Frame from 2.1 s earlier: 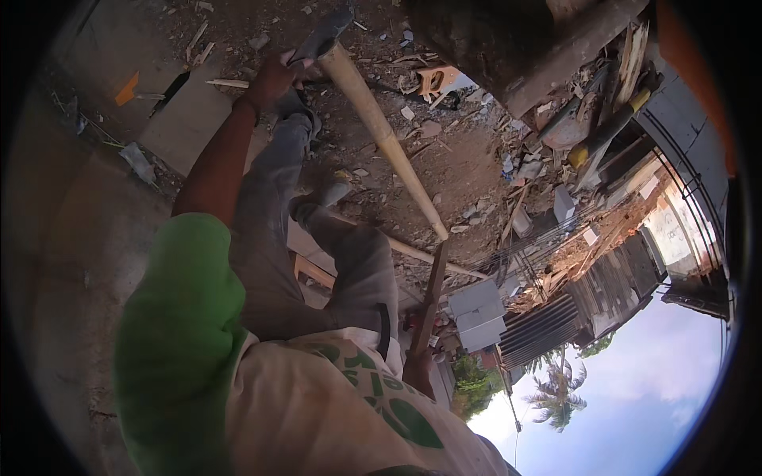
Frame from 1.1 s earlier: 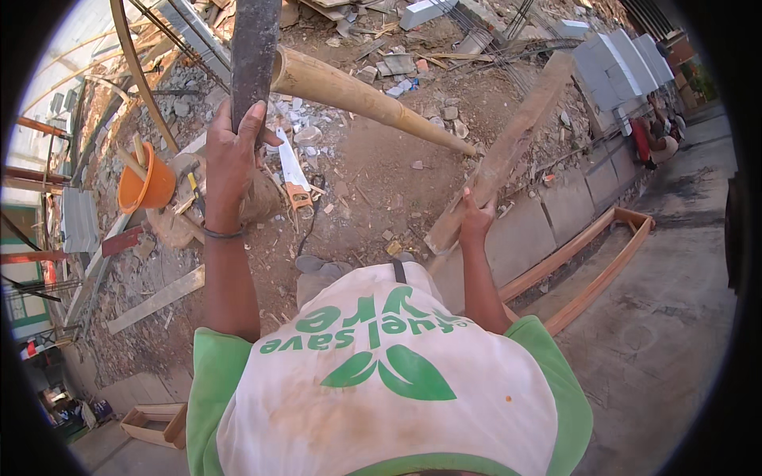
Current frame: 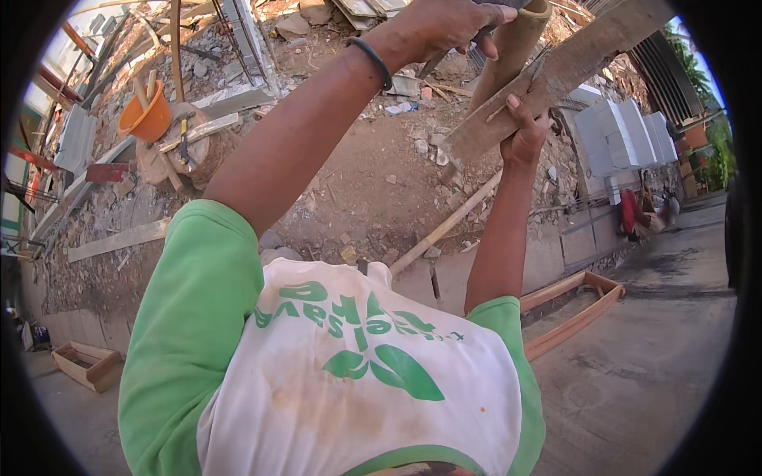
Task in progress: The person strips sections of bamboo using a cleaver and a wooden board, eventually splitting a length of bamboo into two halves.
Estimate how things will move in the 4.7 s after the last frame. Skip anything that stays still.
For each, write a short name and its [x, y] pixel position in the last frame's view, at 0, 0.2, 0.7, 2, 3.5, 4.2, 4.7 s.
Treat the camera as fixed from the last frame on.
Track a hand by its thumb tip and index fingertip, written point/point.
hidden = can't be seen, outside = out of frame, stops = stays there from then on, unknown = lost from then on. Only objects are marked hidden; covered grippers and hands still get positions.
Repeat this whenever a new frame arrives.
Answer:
steel cleaver: [482, 17] hidden hidden hidden [16, 228] hidden hidden
length of bamboo: [498, 77] [478, 97] [293, 131] [34, 238] [43, 251] [43, 239] [35, 240]
short wooden board: [554, 77] [545, 79] [429, 50] [19, 201] [23, 214] [25, 206] [20, 204]
left hand: [530, 6]/outside [537, 7]/[539, 7] unknown
right hand: [514, 100]/[523, 81] [529, 87]/[537, 67] outside unknown

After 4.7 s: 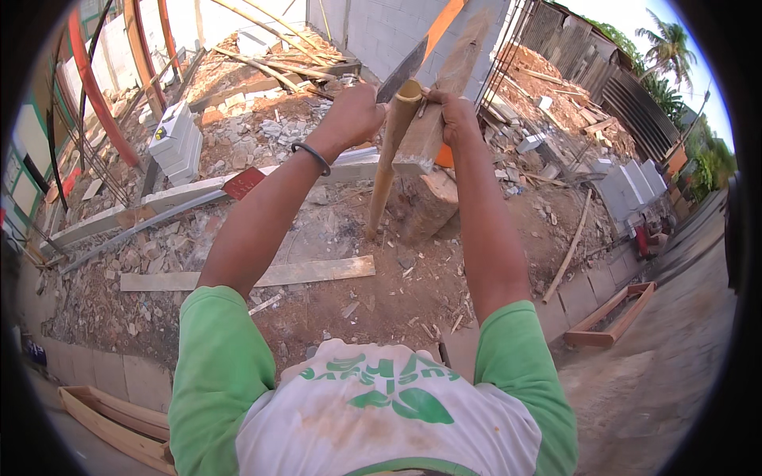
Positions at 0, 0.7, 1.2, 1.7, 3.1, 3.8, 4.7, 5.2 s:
steel cleaver: [399, 75] [408, 83] [411, 84] [404, 92] [402, 91] [398, 73] [415, 69] [402, 78]
length of bamboo: [389, 155] [396, 157] [389, 177] [389, 167] [383, 170] [380, 156] [399, 149] [381, 148]
short wooden board: [445, 89] [450, 94] [455, 91] [448, 90] [443, 93] [551, 53] [686, 72] [583, 70]
left hand: [385, 108]/[378, 98] [391, 117]/[383, 99] [406, 117]/[392, 113] [395, 128]/[382, 123] [389, 123]/[372, 123] [385, 103]/[374, 104] [382, 84]/[369, 84] [378, 95]/[371, 90]
right hand: [425, 91]/[429, 93] [428, 95]/[433, 98] [437, 93]/[436, 92] [425, 96]/[429, 98] [422, 98]/[425, 99] [545, 87]/[557, 64] unknown

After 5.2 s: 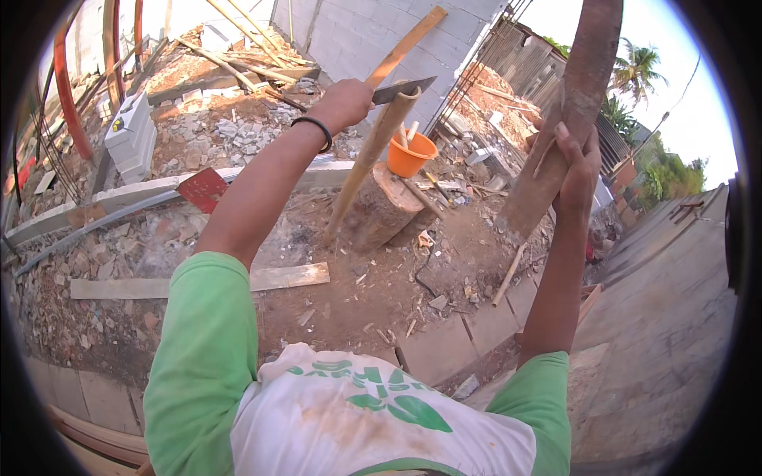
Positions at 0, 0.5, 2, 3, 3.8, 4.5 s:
steel cleaver: [398, 92] [411, 118] [388, 106] [384, 111] [382, 109] [375, 116]
short wooden board: [575, 113] [469, 163] [415, 136] [414, 133] [454, 131] [404, 143]
left hand: [372, 105]/[365, 99] [399, 129]/[389, 119] [370, 105]/[360, 96] [371, 118]/[359, 110] [361, 113]/[350, 105] [366, 124]/[352, 117]
right hand: [562, 133]/[564, 116] [471, 234]/[480, 215] [415, 200]/[435, 186] [418, 197]/[433, 180] [431, 180]/[448, 170] [413, 196]/[427, 183]

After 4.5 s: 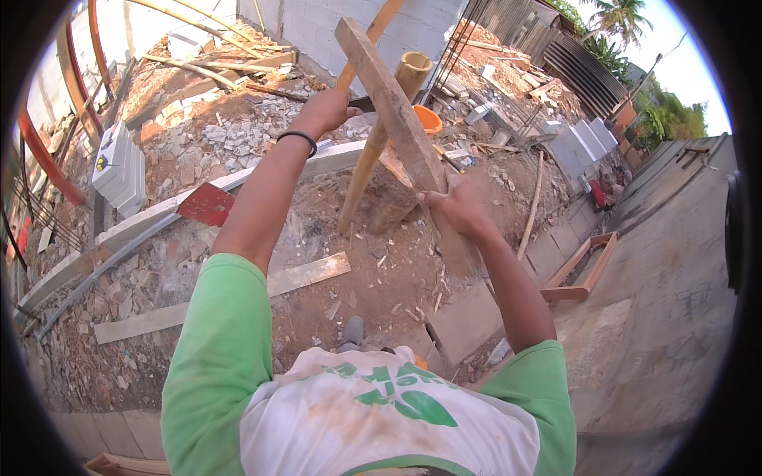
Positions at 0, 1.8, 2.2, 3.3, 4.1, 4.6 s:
steel cleaver: [366, 105] [366, 103] [345, 107] [344, 117] stops
length of bamboo: [375, 143] [378, 128] [358, 131] [359, 133] [358, 145] [358, 137]
short wooden board: [407, 137] [640, 87] [431, 135] [576, 112] [388, 129] [536, 46]
left hand: [358, 116]/[340, 110] [342, 109]/[319, 108] [326, 113]/[311, 109] [330, 124]/[304, 132] [328, 143]/[316, 139] [323, 132]/[317, 130]
right hand: [428, 198]/[439, 177] [630, 111]/[640, 95] [429, 191]/[439, 179] [561, 102]/[570, 91] [407, 180]/[421, 160] [515, 36]/[512, 25]

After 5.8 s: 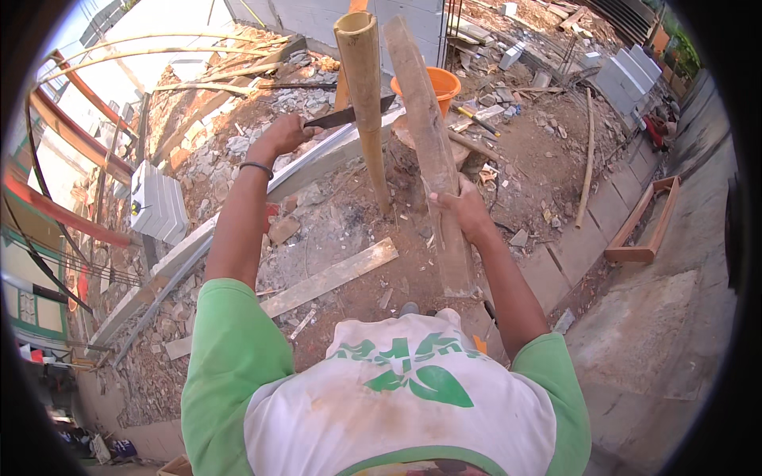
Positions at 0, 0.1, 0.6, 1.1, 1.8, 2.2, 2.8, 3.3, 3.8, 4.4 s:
steel cleaver: [342, 117] [316, 125] [322, 134] [332, 122] [313, 98] [300, 81] [357, 127] [334, 126] [342, 107] [335, 114]
length of bamboo: [368, 119] [344, 123] [302, 146] [320, 129] [303, 156] [321, 122] [348, 114] [342, 112] [360, 94] [335, 101]
short wooden board: [431, 149] [468, 138] [377, 212] [496, 55] [386, 158] [416, 134] [525, 89] [389, 165] [396, 172] [408, 133]
left hand: [320, 135]/[297, 140] [296, 143]/[277, 151] [287, 155]/[285, 149] [302, 143]/[289, 144] [312, 148]/[287, 114] [325, 99]/[296, 77] [350, 77]/[320, 53] [352, 72]/[318, 49] [342, 98]/[344, 69] [328, 115]/[316, 115]
right hand: [443, 185]/[446, 173] [475, 168]/[465, 165] [384, 228]/[381, 221] [447, 90]/[474, 68] [397, 206]/[405, 193] [422, 210]/[432, 194] [444, 169]/[485, 145] [382, 220]/[407, 204] [391, 219]/[413, 206] [414, 174]/[424, 161]

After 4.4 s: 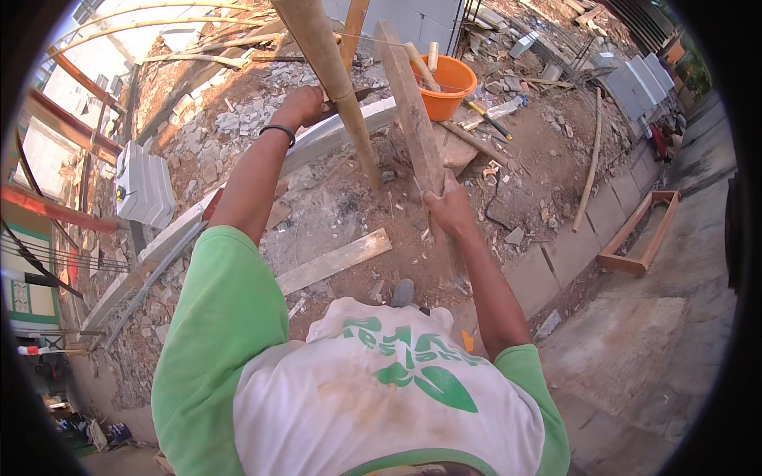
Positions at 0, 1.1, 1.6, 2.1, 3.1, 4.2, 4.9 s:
steel cleaver: [337, 105] [349, 120] [353, 114] [340, 125] [372, 92] [352, 111] [328, 140]
length of bamboo: [338, 89] [323, 94] [332, 101] [327, 111] [364, 84] [353, 85] [345, 78]
short wooden board: [423, 140] [406, 118] [399, 146] [399, 171] [510, 66] [415, 45] [377, 161]
left hand: [329, 106]/[315, 104] [318, 79]/[279, 55] [348, 32]/[299, 18] [353, 33]/[307, 13] [340, 106]/[337, 104] [326, 135]/[326, 130] [317, 155]/[318, 148]
right hand: [425, 190]/[438, 174] [419, 192]/[430, 172] [407, 207]/[430, 190] [402, 210]/[423, 194] [457, 122]/[479, 105] [403, 98]/[417, 85] [387, 197]/[389, 185]

